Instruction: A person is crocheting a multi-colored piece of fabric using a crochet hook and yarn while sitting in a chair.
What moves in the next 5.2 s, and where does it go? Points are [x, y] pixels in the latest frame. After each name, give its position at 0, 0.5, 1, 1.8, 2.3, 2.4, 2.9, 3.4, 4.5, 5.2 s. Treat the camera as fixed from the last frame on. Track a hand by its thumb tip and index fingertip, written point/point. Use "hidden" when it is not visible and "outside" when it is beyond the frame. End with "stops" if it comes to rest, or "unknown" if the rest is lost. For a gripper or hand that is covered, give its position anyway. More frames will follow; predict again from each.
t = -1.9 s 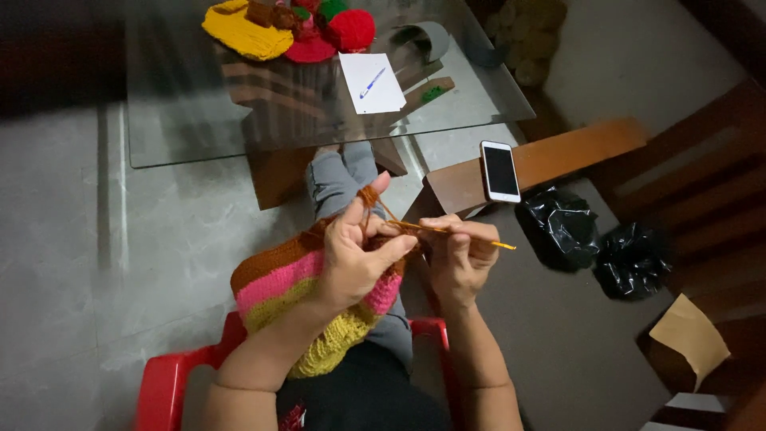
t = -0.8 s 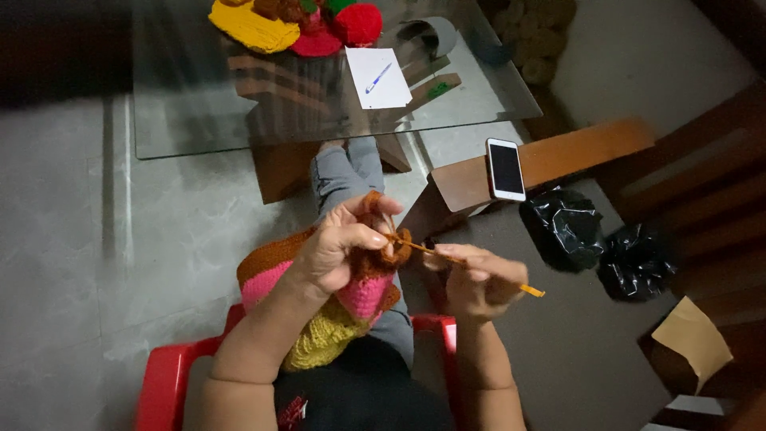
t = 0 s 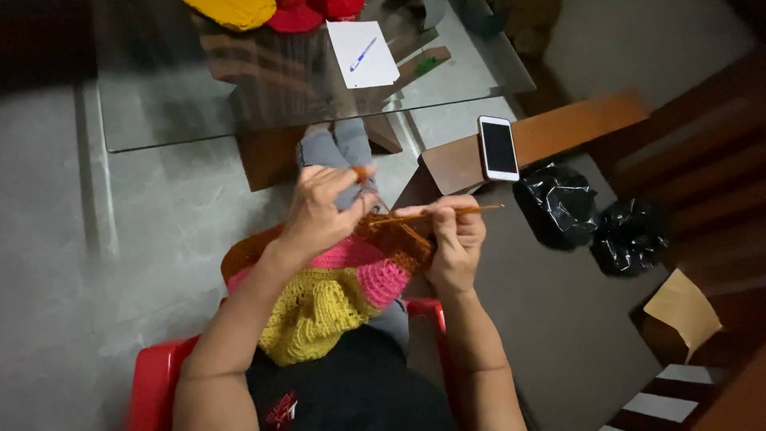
striped crochet piece (yellow, pink, brown): [326, 285] [369, 245] [320, 284] [312, 302] [315, 304] [311, 301] [315, 305] [322, 298] [317, 290] [313, 298]
gold crochet hook: [437, 214] [564, 151] [442, 213] [431, 248] [429, 261] [418, 287] [455, 261] [453, 246] [444, 251] [455, 262]
left hand: [377, 199]/[381, 178] [415, 201]/[429, 101] [350, 256]/[358, 150] [384, 271]/[376, 197] [377, 263]/[370, 203] [382, 261]/[371, 197] [383, 259]/[381, 217] [361, 239]/[354, 240] [399, 270]/[362, 179] [382, 260]/[377, 202]
right hand: [445, 204]/[432, 209] [545, 142]/[540, 147] [451, 212]/[444, 212] [440, 257]/[430, 247] [434, 260]/[437, 258] [407, 279]/[417, 276] [471, 268]/[455, 265] [467, 246]/[453, 245] [457, 253]/[445, 247] [468, 266]/[452, 262]

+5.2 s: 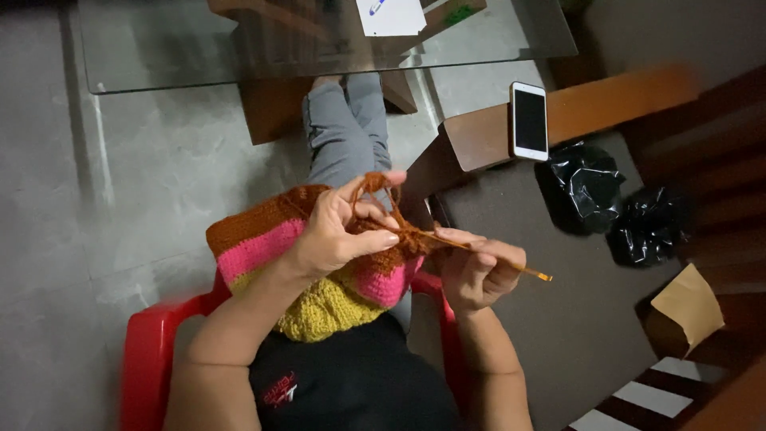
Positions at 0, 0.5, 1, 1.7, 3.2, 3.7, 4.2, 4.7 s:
striped crochet piece (yellow, pink, brown): [321, 281] [316, 270] [324, 284] [328, 279] [354, 246] [333, 252] [332, 273] [335, 285]
gold crochet hook: [481, 254] [448, 238] [473, 245] [462, 226] [494, 209] [472, 201] [469, 220] [459, 233]
left hand: [399, 245]/[399, 179] [420, 253]/[417, 185] [403, 243]/[406, 186] [412, 251]/[414, 206] unknown
right hand: [496, 261]/[476, 253] [450, 250]/[439, 236] [486, 253]/[473, 242] [478, 221]/[464, 220] [505, 199]/[493, 203] [478, 199]/[475, 190] [483, 207]/[474, 212] [472, 217]/[461, 223]

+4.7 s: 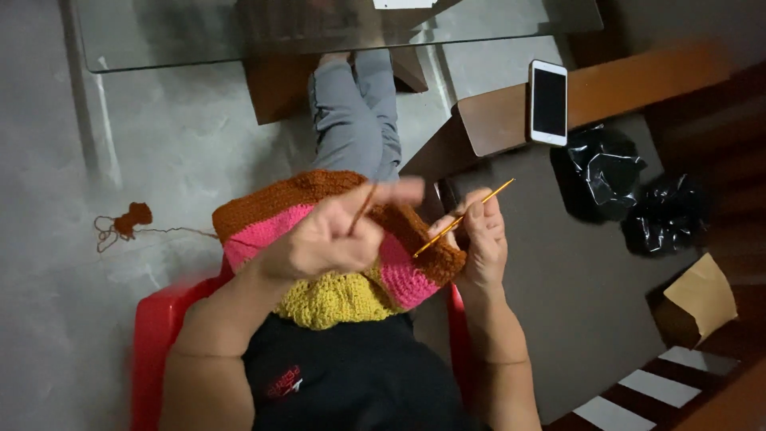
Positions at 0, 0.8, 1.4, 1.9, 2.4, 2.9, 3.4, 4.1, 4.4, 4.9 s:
striped crochet piece (yellow, pink, brown): [335, 269] [342, 258] [342, 259] [342, 269] [318, 259] [329, 276] stops
gold crochet hook: [464, 217] [474, 214] [480, 212] [485, 213] [446, 235] [469, 223] [460, 240] [479, 267] [474, 253] [456, 240]
left hand: [385, 260]/[404, 199] [396, 178]/[376, 182] [402, 200]/[412, 158] [417, 265]/[434, 165] [421, 246]/[406, 162] [411, 258]/[417, 175] [403, 256]/[417, 189] [401, 243]/[420, 194] [409, 254]/[424, 200] [416, 257]/[429, 201]
right hand: [478, 201]/[467, 206] [487, 202]/[477, 206] [498, 200]/[485, 204] [506, 204]/[489, 206] [431, 244]/[428, 240] [490, 217]/[472, 214] [491, 245]/[483, 239] [491, 277]/[479, 269] [485, 259]/[467, 253] [465, 241]/[453, 238]

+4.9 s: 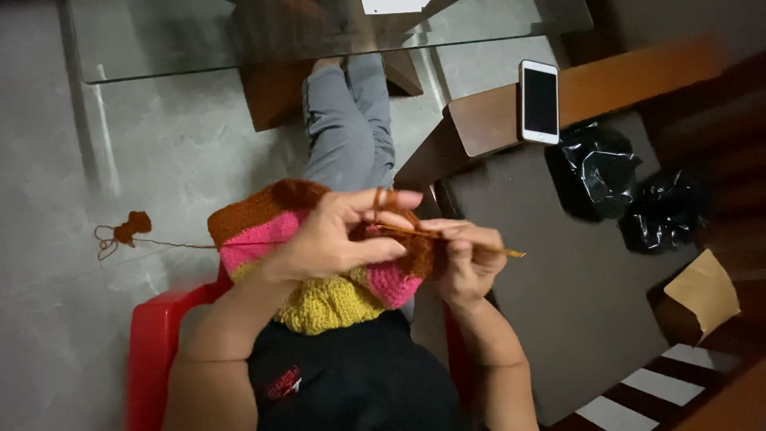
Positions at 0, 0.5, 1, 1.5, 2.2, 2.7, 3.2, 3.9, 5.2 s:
striped crochet piece (yellow, pink, brown): [326, 278] [337, 261] [349, 266] [314, 263] [325, 277] [328, 277] [313, 263] [324, 277] [310, 265]
gold crochet hook: [449, 239] [469, 239] [487, 255] [463, 253] [483, 252] [482, 255] [469, 240] [475, 256] [459, 247]
left hand: [407, 256]/[419, 201] [330, 161]/[321, 176] [366, 203]/[358, 214] [427, 240]/[376, 150] [395, 242]/[374, 135] [401, 237]/[380, 140] [427, 256]/[400, 153] [406, 248]/[397, 155] [427, 257]/[421, 175]
right hand: [457, 240]/[445, 237] [489, 231]/[470, 234] [511, 247]/[491, 246] [451, 255]/[449, 242] [496, 259]/[479, 254] [495, 265]/[484, 254] [477, 250]/[470, 240] [469, 267]/[464, 251] [430, 253]/[427, 239]

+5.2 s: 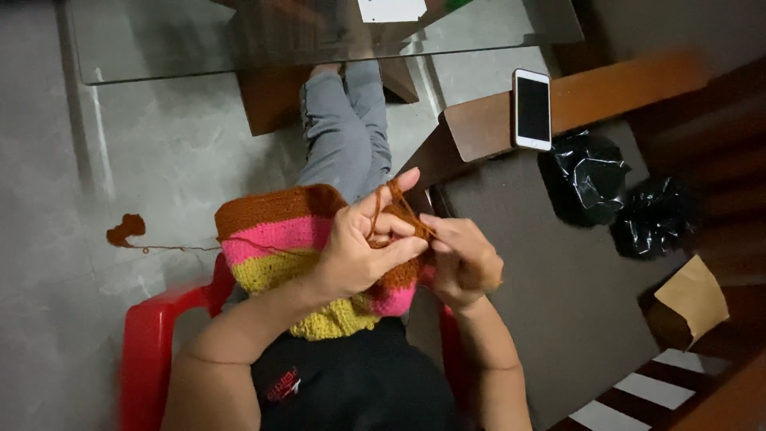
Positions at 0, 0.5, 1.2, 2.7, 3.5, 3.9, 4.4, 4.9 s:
striped crochet piece (yellow, pink, brown): [311, 266] [327, 281] [316, 263] [332, 275] [331, 280] [332, 269] [329, 270] [334, 275]
gold crochet hook: [457, 249] [458, 261] [465, 233] [484, 239] [477, 240] [495, 222] [497, 218] [491, 229]
left hand: [426, 259]/[420, 178] [399, 239]/[405, 168] [420, 255]/[422, 195] [395, 244]/[384, 151] [403, 268]/[411, 185] [362, 244]/[368, 163] [364, 243]/[379, 159] [407, 253]/[421, 164]
right hand: [430, 255]/[426, 241] [458, 276]/[449, 260] [483, 240]/[467, 234] [513, 234]/[489, 232] [504, 234]/[483, 235] [521, 220]/[502, 221] [521, 217]/[503, 217] [511, 225]/[496, 229]

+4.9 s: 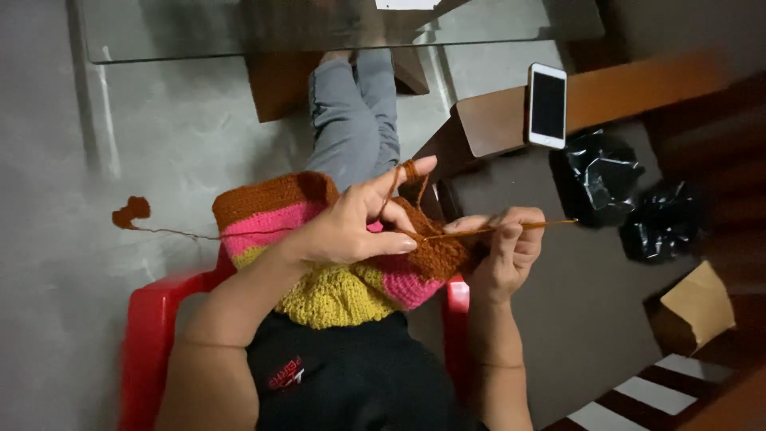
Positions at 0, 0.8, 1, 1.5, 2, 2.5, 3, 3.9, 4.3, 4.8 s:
striped crochet piece (yellow, pink, brown): [337, 269] [324, 266] [320, 258] [328, 273] [328, 270] [320, 257] [335, 269] [291, 206] [282, 217] [261, 226]
gold crochet hook: [500, 229] [466, 257] [435, 251] [483, 280] [498, 249] [469, 233] [480, 231] [457, 84] [399, 122] [334, 98]
left hand: [413, 250]/[431, 159] [406, 238]/[408, 151] [418, 242]/[404, 144] [405, 242]/[407, 159] [410, 240]/[412, 164] [413, 252]/[415, 163] [415, 221]/[427, 217] [370, 145]/[367, 15] [347, 168]/[335, 79] [303, 147]/[265, 86]
right hand: [521, 226]/[505, 229] [479, 274]/[462, 269] [431, 260]/[432, 253] [505, 312]/[475, 275] [527, 262]/[503, 256] [488, 239]/[469, 230] [510, 225]/[485, 222] [457, 81]/[445, 88] [421, 112]/[415, 120] [354, 85]/[344, 92]

